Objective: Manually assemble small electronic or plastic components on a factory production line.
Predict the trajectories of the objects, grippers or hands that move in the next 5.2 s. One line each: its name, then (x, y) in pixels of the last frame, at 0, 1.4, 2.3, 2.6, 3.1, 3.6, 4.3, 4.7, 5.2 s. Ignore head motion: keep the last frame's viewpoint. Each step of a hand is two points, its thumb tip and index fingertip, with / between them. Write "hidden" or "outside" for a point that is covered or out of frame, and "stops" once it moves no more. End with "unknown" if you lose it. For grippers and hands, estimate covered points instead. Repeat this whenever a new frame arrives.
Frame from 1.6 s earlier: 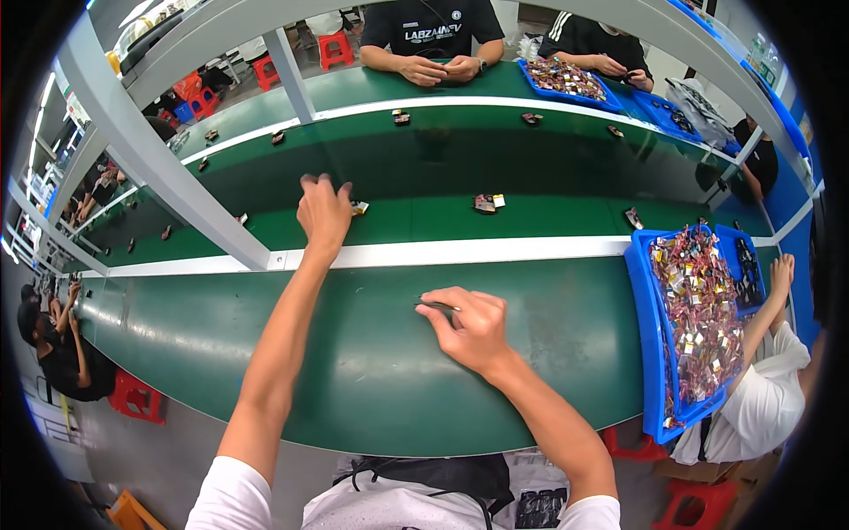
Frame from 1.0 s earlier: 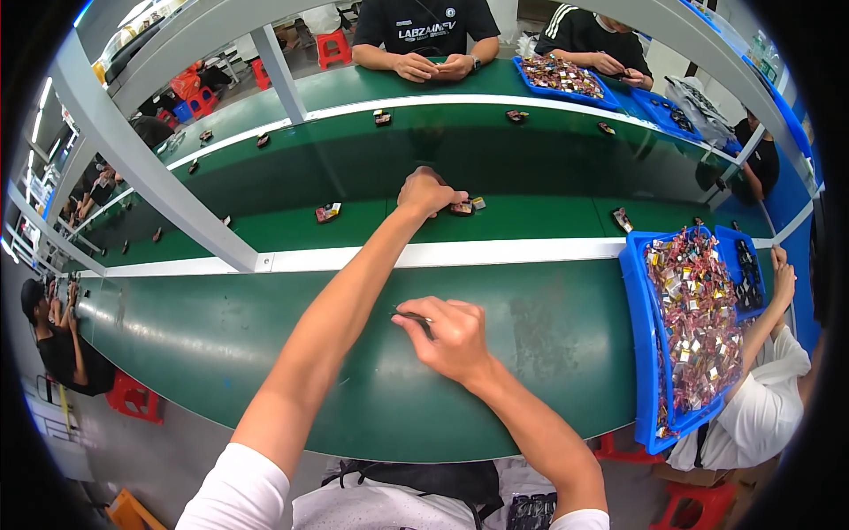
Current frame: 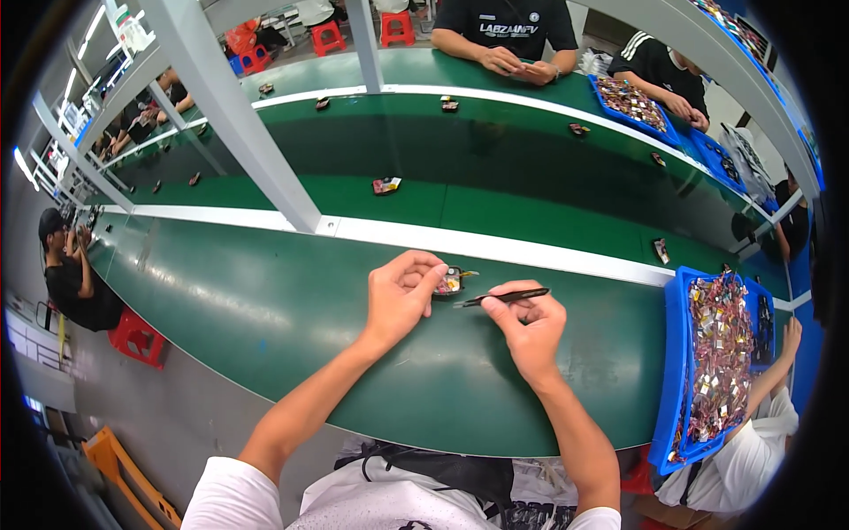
black tweezers: (504, 297) (510, 296) (515, 300) (516, 308) (509, 315) (507, 314) (500, 317) (490, 326) (478, 338)
small black electronic module: (450, 281) (455, 293) (460, 293) (459, 293) (456, 294) (456, 294) (451, 293) (452, 297) (448, 306)
left hand: (442, 269)/(442, 269) (459, 291)/(458, 288) (456, 291)/(468, 284) (455, 291)/(467, 283) (453, 292)/(464, 286) (451, 291)/(462, 284) (446, 287)/(459, 284) (457, 307)/(461, 291) (452, 314)/(451, 301)
right hand: (488, 299)/(495, 293) (495, 301)/(499, 296) (496, 305)/(502, 297) (491, 308)/(499, 303) (483, 311)/(491, 310) (483, 311)/(490, 311) (475, 313)/(482, 309) (467, 321)/(470, 321) (456, 328)/(460, 330)

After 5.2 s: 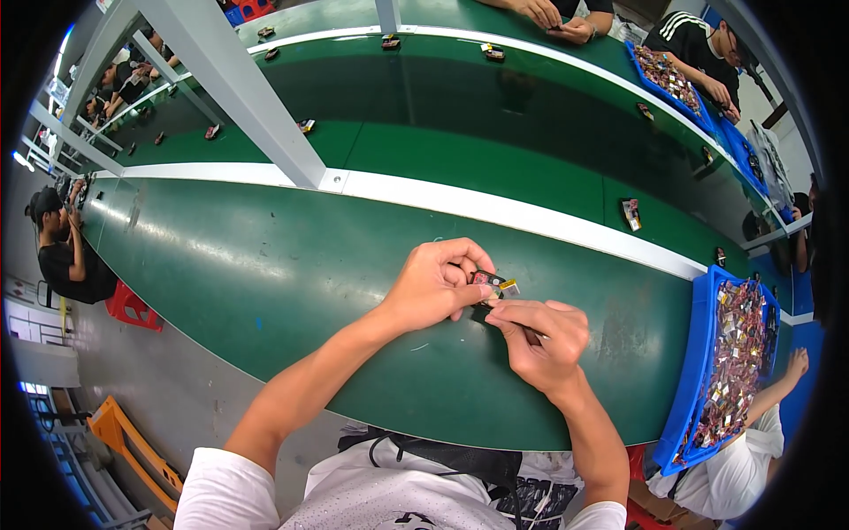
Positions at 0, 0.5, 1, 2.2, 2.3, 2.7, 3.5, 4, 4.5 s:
black tweezers: (520, 326) (534, 288) (533, 280) (526, 288) (530, 286) (539, 283) (548, 277) (548, 279) (553, 294)
small black electronic module: (490, 288) (502, 256) (473, 99) (420, 131) stops
small black electronic module: (631, 213) (631, 213) (631, 213) (521, 248) (504, 261) (491, 267) (501, 270) stops
left hand: (487, 292)/(486, 276) (491, 250)/(491, 240) (481, 108)/(477, 99) (491, 219)/(488, 222) (480, 234)/(477, 237) (481, 250)/(475, 257) (492, 260)/(488, 262) (491, 261)/(489, 259) (490, 259)/(504, 257)
right hand: (494, 311)/(501, 316) (514, 285)/(523, 281) (519, 277)/(529, 274) (506, 288)/(516, 283) (508, 288)/(519, 283) (521, 280)/(530, 275) (529, 279)/(534, 273) (527, 281)/(532, 275) (526, 288)/(536, 285)

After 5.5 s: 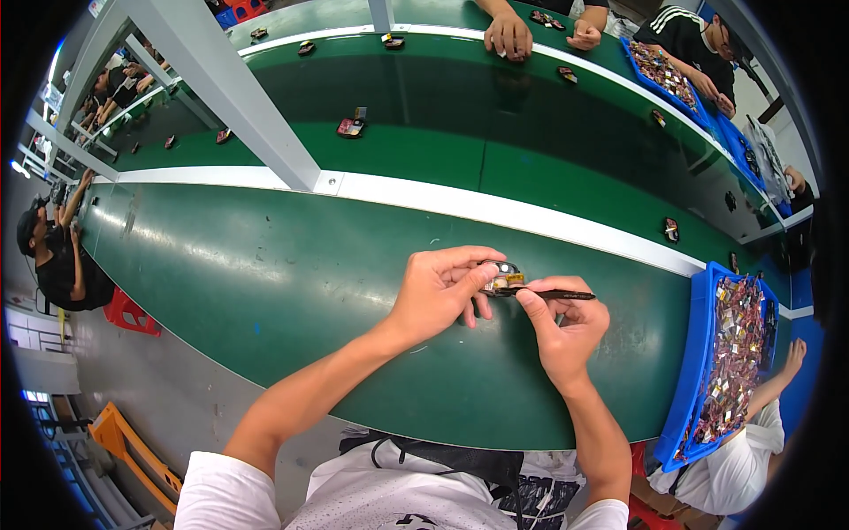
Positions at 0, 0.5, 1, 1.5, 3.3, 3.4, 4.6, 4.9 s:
black tweezers: (550, 293) (543, 298) (536, 308) hidden (524, 292) (524, 292) (547, 282) (545, 285)
small black electronic module: (504, 278) (501, 278) (498, 277) (496, 280) (378, 127) stops
small black electronic module: (671, 229) (671, 229) (671, 229) (671, 229) (628, 217) (628, 219) (498, 264) (505, 265)
right hand: (524, 291)/(534, 286) (518, 296)/(526, 293) (511, 299)/(515, 300) unknown

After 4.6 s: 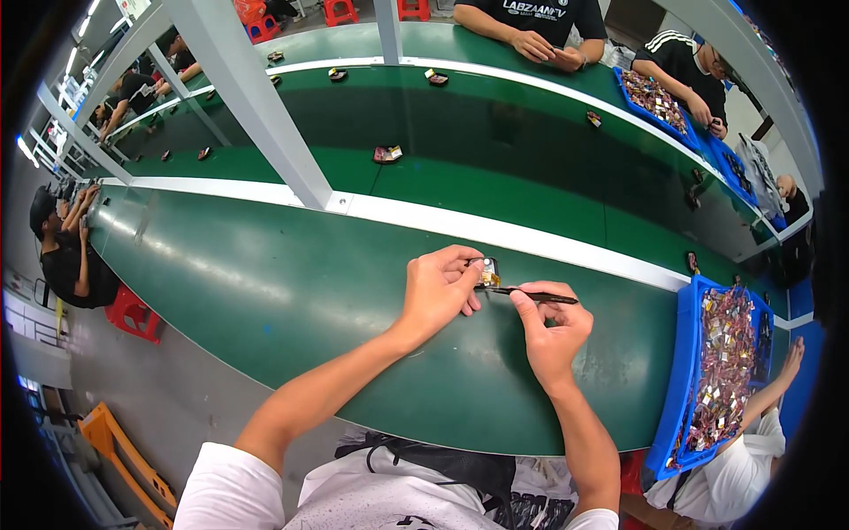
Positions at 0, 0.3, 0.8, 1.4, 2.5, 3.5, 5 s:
small black electronic module: (486, 273) (491, 276) (494, 278) (493, 279) stops
left hand: (482, 265)/(482, 262) (485, 268)/(486, 264) (488, 272)/(491, 266) stops

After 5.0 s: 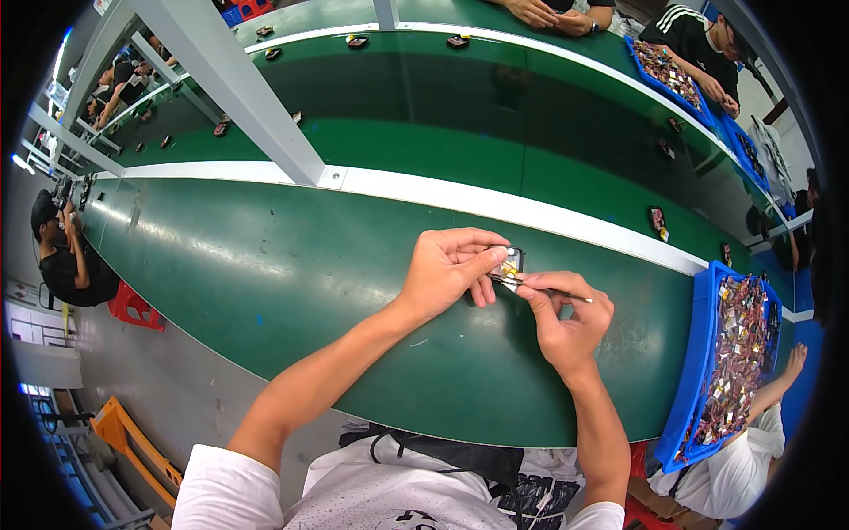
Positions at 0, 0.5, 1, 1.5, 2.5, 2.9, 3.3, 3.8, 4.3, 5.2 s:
black tweezers: (548, 290) (537, 295) (535, 282) (527, 279) (521, 273) (570, 251) (553, 264) (553, 266) (561, 262) (562, 278)
small black electronic module: (507, 265) (508, 263) (498, 235) (399, 99) (368, 123) stops
small black electronic module: (658, 221) (658, 221) (658, 221) (658, 221) (630, 205) (541, 241) (512, 262) (516, 269) (522, 267) (522, 261)
left hand: (502, 252)/(507, 246) (505, 258)/(510, 247) (489, 227)/(492, 221) (412, 102)/(404, 93) (606, 184)/(595, 180) (515, 212)/(505, 211) (498, 239)/(489, 237) (504, 252)/(496, 243) (501, 249)/(505, 237) (503, 248)/(513, 238)
right hand: (526, 282)/(532, 280) (524, 284)/(525, 287) (519, 277)/(527, 278) (515, 275)/(526, 276) (505, 275)/(518, 275) (551, 250)/(559, 243) (534, 263)/(542, 259) (532, 266)/(539, 262) (541, 265)/(544, 259) (537, 271)/(544, 272)

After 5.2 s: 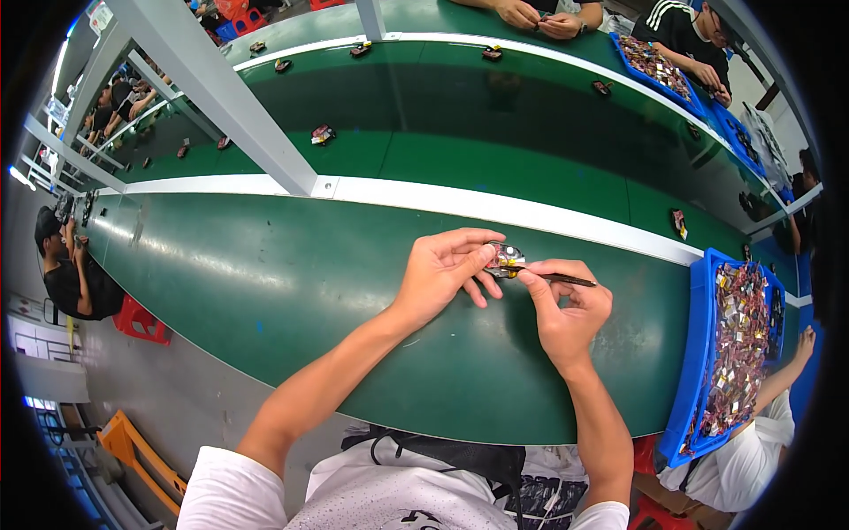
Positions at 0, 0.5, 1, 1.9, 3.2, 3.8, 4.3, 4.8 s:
black tweezers: (552, 276) (546, 281) (543, 284) (535, 284) (518, 305) (520, 276) (508, 285) (505, 285)
small black electronic module: (504, 260) (500, 263) (498, 263) (496, 265) (493, 267) (430, 142) (402, 140) (402, 140)
small black electronic module: (678, 223) (678, 223) (678, 223) (678, 223) (678, 223) (678, 223) (678, 223) (584, 201)
left hand: (491, 249)/(501, 239) (487, 248)/(498, 243) (487, 249)/(496, 243) (485, 251)/(493, 247) (489, 264)/(491, 252) (429, 138)/(424, 137) (592, 179)/(589, 176) (602, 193)/(593, 192)
right hand: (526, 270)/(533, 271) (519, 274)/(527, 272) (518, 277)/(526, 275) (511, 280)/(520, 275) (503, 291)/(502, 297) (508, 272)/(517, 271) (496, 280)/(505, 279) (495, 282)/(503, 279)

